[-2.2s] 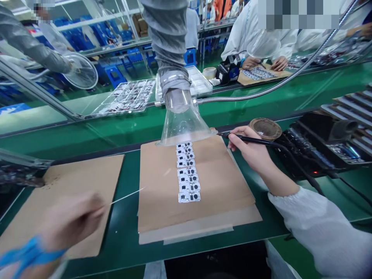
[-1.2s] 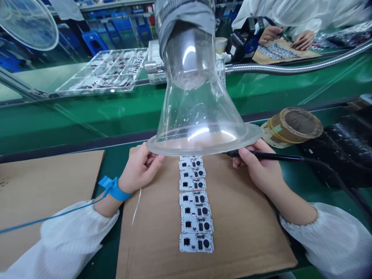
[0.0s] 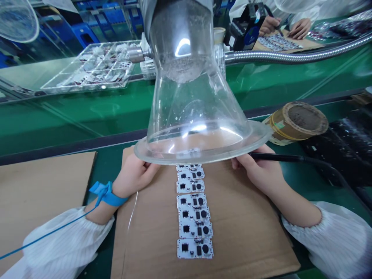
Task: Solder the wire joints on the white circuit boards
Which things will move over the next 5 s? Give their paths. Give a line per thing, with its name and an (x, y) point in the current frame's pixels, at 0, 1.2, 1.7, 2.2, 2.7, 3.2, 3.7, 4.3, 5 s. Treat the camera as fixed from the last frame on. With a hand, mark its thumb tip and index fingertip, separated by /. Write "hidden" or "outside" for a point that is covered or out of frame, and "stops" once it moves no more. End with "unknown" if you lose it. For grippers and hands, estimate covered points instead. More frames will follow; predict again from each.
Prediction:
black soldering iron: (256, 157) (254, 159) (253, 159) (259, 163) (257, 166) (259, 166) (262, 174) (256, 176) (257, 176)
thin solder wire: (137, 194) (136, 197) (136, 197) (164, 170) (166, 170) (167, 169) (167, 182) stops
left hand: (160, 157)/(161, 158) (160, 161)/(153, 169) (161, 161)/(152, 170) (161, 168)/(155, 177) (164, 168)/(156, 177) (165, 168)/(156, 177) (166, 179)/(157, 187) (167, 179)/(158, 184) (168, 178)/(159, 185)
right hand: (234, 147)/(236, 155) (237, 152)/(237, 157) (237, 152)/(238, 157) (244, 155)/(248, 162) (239, 160)/(243, 167) (239, 159)/(244, 167) (247, 168)/(249, 172) (237, 173)/(243, 177) (240, 171)/(244, 175)

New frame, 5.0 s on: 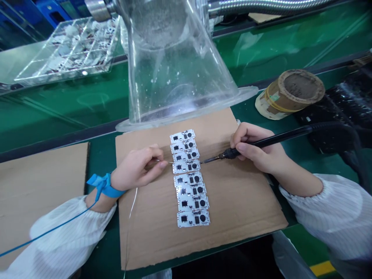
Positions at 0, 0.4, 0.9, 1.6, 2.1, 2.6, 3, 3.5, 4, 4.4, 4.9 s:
black soldering iron: (250, 147) (253, 149) (252, 150) (264, 177) (259, 181) (259, 182) (264, 181) (266, 190) (267, 188) (272, 188) (276, 200)
thin solder wire: (165, 162) (164, 162) (166, 162) (168, 174) (169, 173) (170, 173) (170, 180) (173, 180) (175, 180) (172, 181) (166, 182)
left hand: (164, 160)/(156, 167) (163, 161)/(155, 169) (166, 161)/(158, 168) (168, 172)/(163, 176) (169, 172)/(165, 174) (171, 172)/(165, 174) (173, 182)/(163, 185) (176, 182)/(169, 184) (177, 183)/(170, 184) (174, 182)/(169, 184) (169, 183)/(165, 186)
right hand: (233, 144)/(238, 149) (236, 146)/(240, 151) (233, 148)/(237, 153) (248, 166)/(249, 176) (241, 170)/(245, 179) (242, 170)/(245, 178) (250, 170)/(250, 177) (247, 178)/(249, 187) (248, 176)/(250, 184) (257, 174)/(257, 181) (262, 183)/(263, 195)

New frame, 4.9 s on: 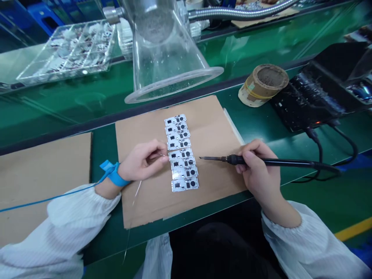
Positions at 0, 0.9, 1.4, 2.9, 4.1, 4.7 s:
black soldering iron: (251, 161) (244, 165) (244, 165) (244, 163) (244, 157) (251, 183)
thin solder wire: (164, 156) (166, 159) (167, 159) (168, 160) (165, 155) (168, 170)
left hand: (167, 158)/(164, 159) (167, 161)/(163, 163) (168, 161)/(163, 165) (170, 161)/(165, 167) (167, 156)/(162, 163) (171, 172)/(167, 174)
right hand: (241, 150)/(242, 160) (231, 156)/(233, 165) (231, 155)/(233, 164) (231, 154)/(232, 162) (233, 146)/(233, 153) (241, 174)/(240, 180)

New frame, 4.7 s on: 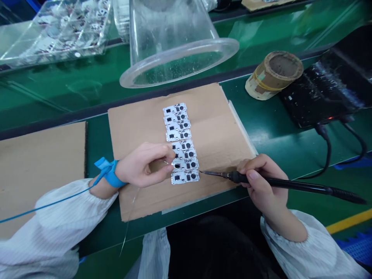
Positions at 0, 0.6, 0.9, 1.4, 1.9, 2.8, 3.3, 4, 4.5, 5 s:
black soldering iron: (257, 180) (254, 182) (255, 181) (255, 181) (254, 180) (327, 105) (263, 151) (241, 181) (235, 184) (234, 183)
thin solder wire: (169, 164) (170, 163) (170, 164) (169, 162) (170, 163) (172, 151) (139, 144) (156, 159) stops
left hand: (172, 166)/(168, 168) (173, 165)/(168, 167) (172, 164)/(167, 167) (173, 164)/(166, 167) (174, 165)/(167, 167) (175, 153)/(174, 156) (143, 143)/(141, 147) (157, 161)/(154, 161) (158, 162)/(155, 164) (160, 162)/(157, 164)
right hand: (247, 170)/(245, 176) (243, 171)/(240, 177) (243, 171)/(240, 176) (244, 169)/(241, 175) (242, 170)/(239, 177) (333, 88)/(324, 80) (259, 148)/(252, 137) (225, 179)/(226, 173) (220, 183)/(221, 178) (220, 182)/(221, 177)

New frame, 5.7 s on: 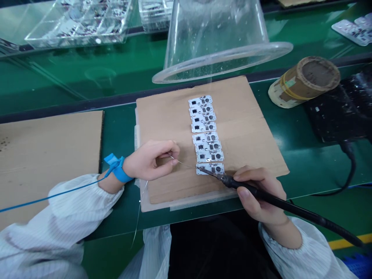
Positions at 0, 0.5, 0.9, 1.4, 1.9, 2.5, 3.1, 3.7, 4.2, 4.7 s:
black soldering iron: (252, 190) (251, 189) (251, 184) (250, 183) (251, 182) (249, 179) (266, 173) (250, 167) stops
thin solder wire: (174, 158) (175, 158) (177, 154) (178, 154) (179, 153) (180, 150) (181, 145) (180, 141) stops
left hand: (176, 160)/(174, 162) (177, 159)/(175, 161) (178, 156)/(176, 157) (178, 156)/(177, 157) (179, 154)/(179, 156) (181, 152)/(180, 153) (181, 144)/(180, 147) (178, 142)/(177, 143) stops
right hand: (234, 186)/(237, 180) (234, 185)/(237, 179) (233, 182)/(235, 174) (232, 181)/(235, 173) (232, 179)/(235, 171) (230, 177)/(232, 168) (247, 168)/(248, 161) (233, 163)/(235, 158) (232, 163)/(234, 158) (232, 160)/(233, 155)

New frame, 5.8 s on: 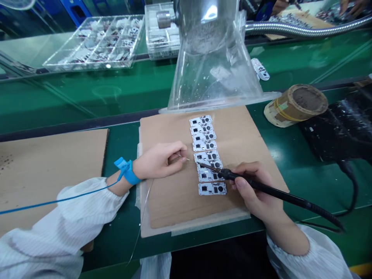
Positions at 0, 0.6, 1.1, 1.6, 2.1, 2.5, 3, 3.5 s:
black soldering iron: (248, 181) (245, 181) (243, 177) (242, 176) (242, 174) (264, 169) (295, 131) (303, 135)
thin solder wire: (183, 157) (183, 156) (183, 155) (184, 153) (186, 152) (182, 143) (149, 83) hidden
left hand: (182, 158)/(181, 159) (182, 157)/(181, 158) (182, 156)/(182, 157) (184, 155)/(182, 155) (184, 154)/(183, 154) (179, 143)/(180, 144) (147, 81)/(149, 96) unknown
right hand: (232, 177)/(231, 173) (229, 177)/(229, 171) (228, 175)/(229, 168) (227, 173)/(227, 167) (227, 171)/(227, 165) (248, 162)/(245, 156) (286, 124)/(278, 122) (299, 128)/(287, 127)

